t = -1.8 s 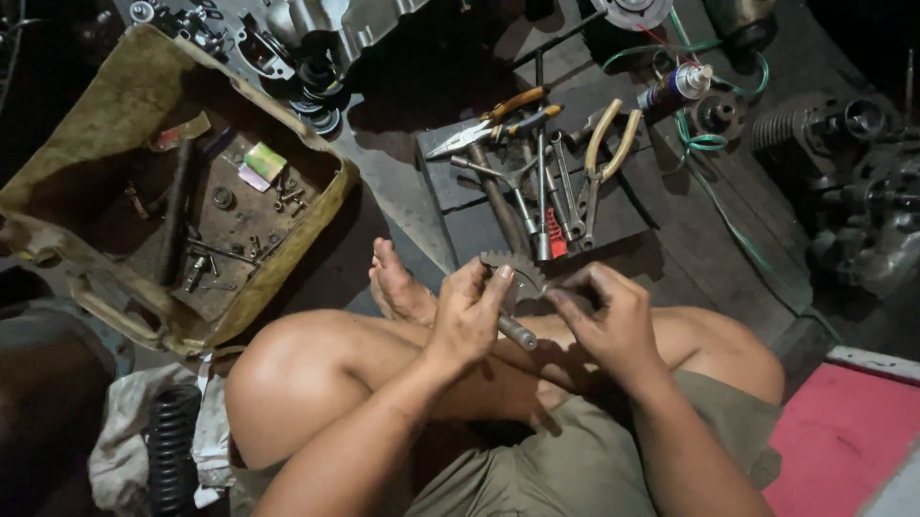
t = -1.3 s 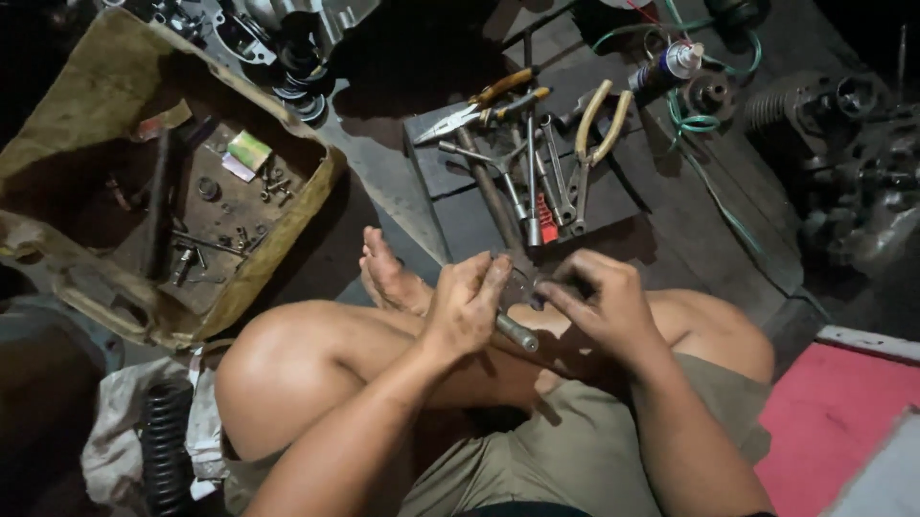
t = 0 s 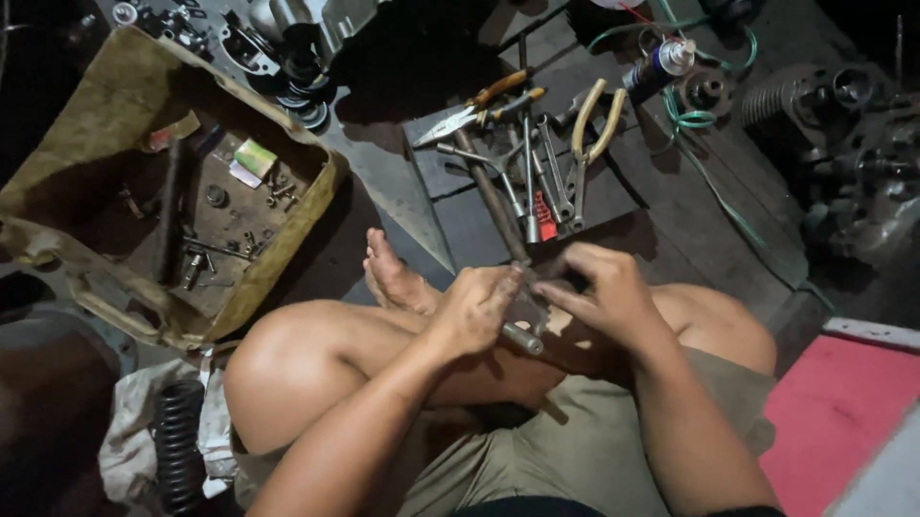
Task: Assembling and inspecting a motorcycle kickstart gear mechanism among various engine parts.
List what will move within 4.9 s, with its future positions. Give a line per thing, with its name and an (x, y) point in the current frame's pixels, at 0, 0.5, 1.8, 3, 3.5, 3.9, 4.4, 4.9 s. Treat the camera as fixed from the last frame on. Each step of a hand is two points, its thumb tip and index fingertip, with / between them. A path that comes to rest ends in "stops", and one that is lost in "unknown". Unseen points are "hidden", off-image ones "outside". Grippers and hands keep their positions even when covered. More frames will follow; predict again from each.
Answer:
metal kickstart sector gear with shaft: (522, 307) (526, 291) (504, 272) (490, 260) (501, 260) (517, 261) (521, 270) (524, 260)
flat dark metal file: (563, 281) (581, 240) (525, 289) (552, 275) (577, 264) (590, 280) (553, 278) (555, 293)
left hand: (515, 270)/(517, 302) (509, 254)/(509, 281) (467, 245)/(503, 267) (469, 240)/(489, 252) (477, 234)/(498, 256) (555, 301)/(528, 250) (559, 305)/(526, 264) (522, 295)/(507, 266)
right hand: (544, 290)/(559, 284) (562, 235)/(578, 235) (512, 313)/(505, 277) (546, 288)/(544, 253) (574, 276)/(580, 236) (575, 296)/(571, 259) (542, 298)/(536, 263) (541, 308)/(542, 294)

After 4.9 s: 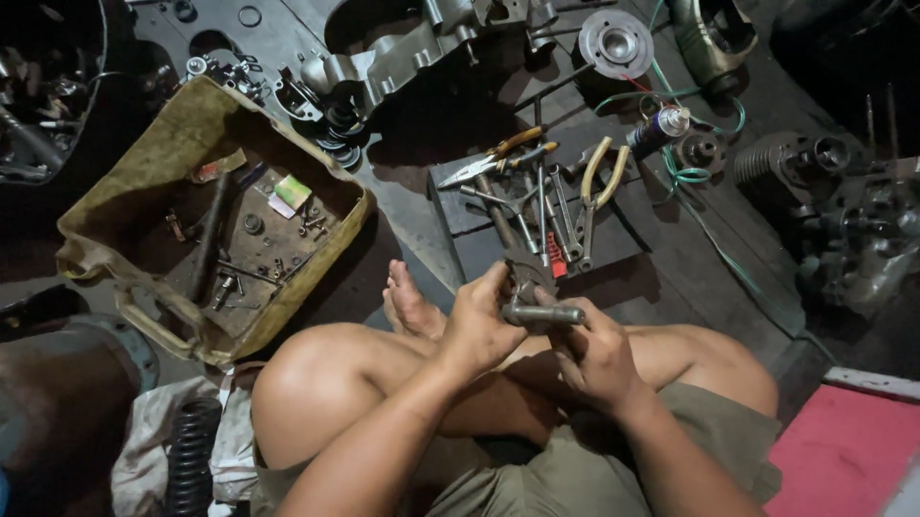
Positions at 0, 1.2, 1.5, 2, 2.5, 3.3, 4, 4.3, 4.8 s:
metal kickstart sector gear with shaft: (528, 294) (524, 315) (524, 317) (530, 317) (527, 314) (525, 317) (519, 313) (522, 305) (521, 306)
flat dark metal file: (555, 325) (544, 316) (538, 303) (534, 305) (529, 299) (527, 299) (539, 319) (549, 325) (532, 306)
left hand: (525, 327)/(512, 300) (521, 327)/(520, 283) (522, 333)/(523, 284) (526, 330)/(538, 302) (526, 329)/(531, 306) (534, 339)/(531, 314) (531, 333)/(526, 305) stops
right hand: (543, 338)/(543, 325) (550, 357)/(525, 312) (558, 359)/(532, 307) (557, 349)/(535, 295) (552, 346)/(529, 289) (538, 347)/(520, 309) (547, 353)/(549, 346) (545, 347)/(549, 349) (540, 343)/(547, 342)

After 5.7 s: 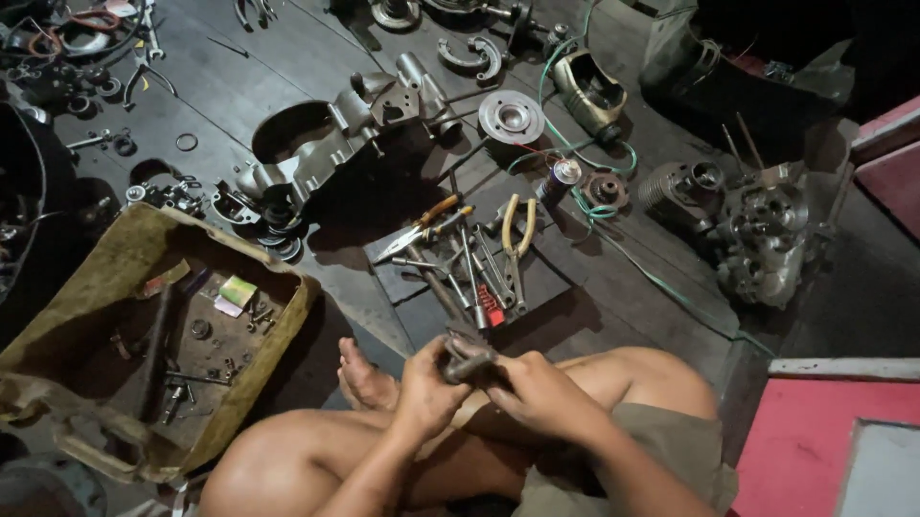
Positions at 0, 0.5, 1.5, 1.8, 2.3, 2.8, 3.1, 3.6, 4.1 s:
metal kickstart sector gear with shaft: (464, 360) (466, 363) (450, 346) (448, 341) (455, 363) (464, 370) (487, 385) (492, 390) (489, 394)
flat dark metal file: (486, 368) (481, 366) (480, 379) (503, 370) (524, 345) (503, 347) (503, 342) (505, 347) (500, 354)
left hand: (471, 384)/(472, 353) (461, 385)/(469, 348) (448, 374)/(447, 342) (447, 369)/(436, 342) (479, 378)/(451, 366) (485, 385)/(460, 368) (488, 420)/(472, 387) (488, 422)/(484, 387) (494, 426)/(485, 395)
right hand: (496, 395)/(480, 375) (488, 395)/(484, 384) (489, 395)/(474, 364) (515, 398)/(480, 346) (533, 352)/(521, 334) (501, 353)/(491, 331) (496, 348)/(492, 327) (496, 347)/(495, 340) (494, 358)/(496, 349)

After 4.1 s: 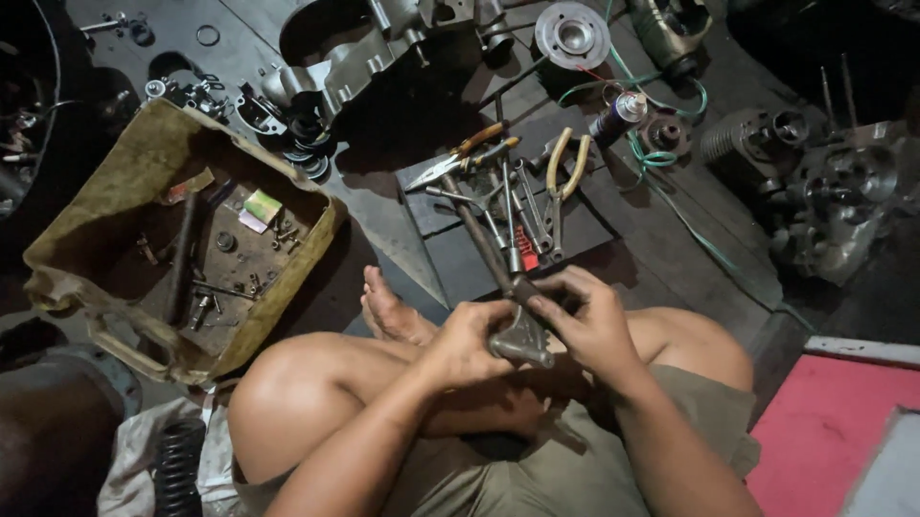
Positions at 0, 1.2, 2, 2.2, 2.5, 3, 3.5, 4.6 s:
metal kickstart sector gear with shaft: (520, 337) (523, 340) (524, 345) (529, 352) (533, 353) (536, 334) (525, 314) (513, 302)
flat dark metal file: (538, 299) (535, 301) (531, 285) (531, 284) (535, 259) (577, 256) (589, 263) (558, 298)
left hand: (522, 370)/(516, 339) (518, 370)/(516, 340) (520, 372)/(515, 339) (526, 378)/(521, 346) (527, 381)/(523, 352) (518, 356)/(525, 330) (535, 336)/(527, 316) (530, 334)/(508, 305)
right hand: (531, 302)/(534, 293) (520, 296)/(515, 265) (528, 289)/(523, 254) (521, 280)/(519, 246) (520, 260)/(527, 228) (566, 266)/(610, 214) (584, 265)/(631, 225) (540, 299)/(538, 283)

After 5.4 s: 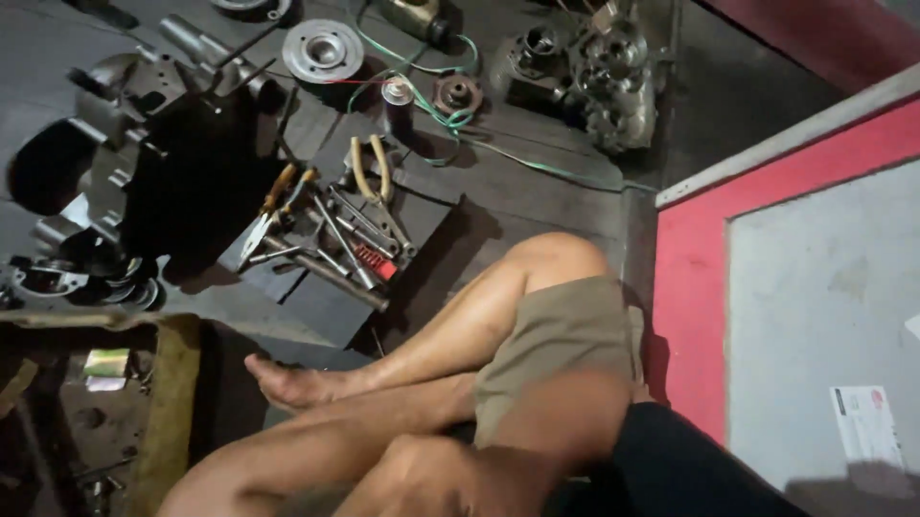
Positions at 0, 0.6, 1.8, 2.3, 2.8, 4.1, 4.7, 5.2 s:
metal kickstart sector gear with shaft: (325, 419) (307, 474) (337, 343) (340, 358) (351, 365) (308, 357) (315, 356) (345, 345)
flat dark metal file: (435, 334) (460, 348) (361, 327) (358, 315) (366, 307) (343, 331) (381, 290) (400, 320)
right hand: (288, 358)/(288, 344) (407, 404)/(377, 378) (354, 341)/(339, 314) (364, 336)/(337, 332) (371, 330)/(347, 330) (352, 339)/(334, 317) (371, 313)/(369, 290) (369, 338)/(357, 326)

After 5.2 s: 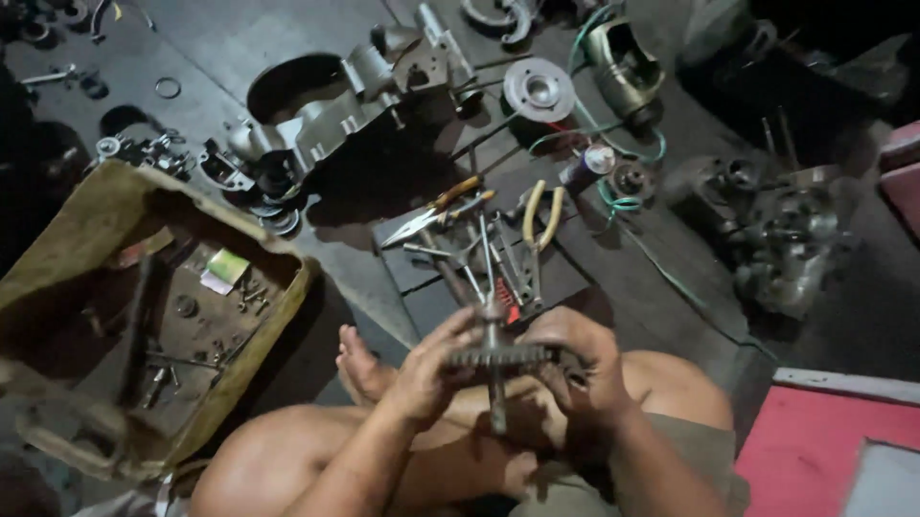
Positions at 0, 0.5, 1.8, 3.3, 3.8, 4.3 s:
metal kickstart sector gear with shaft: (496, 359) (465, 341) (470, 360) (462, 348) (466, 361) (471, 368)
flat dark metal file: (569, 365) (545, 343) (513, 374) (489, 363) (490, 348) (504, 350)
left hand: (474, 355)/(495, 316) (458, 365)/(462, 342) (465, 387)/(454, 357) (469, 385)/(452, 357) (479, 385)/(456, 356) (475, 403)/(460, 374)
right hand: (529, 367)/(523, 350) (515, 342)/(515, 338) (514, 379)/(507, 356) (494, 389)/(489, 372) (510, 367)/(491, 350) (517, 361)/(503, 343)

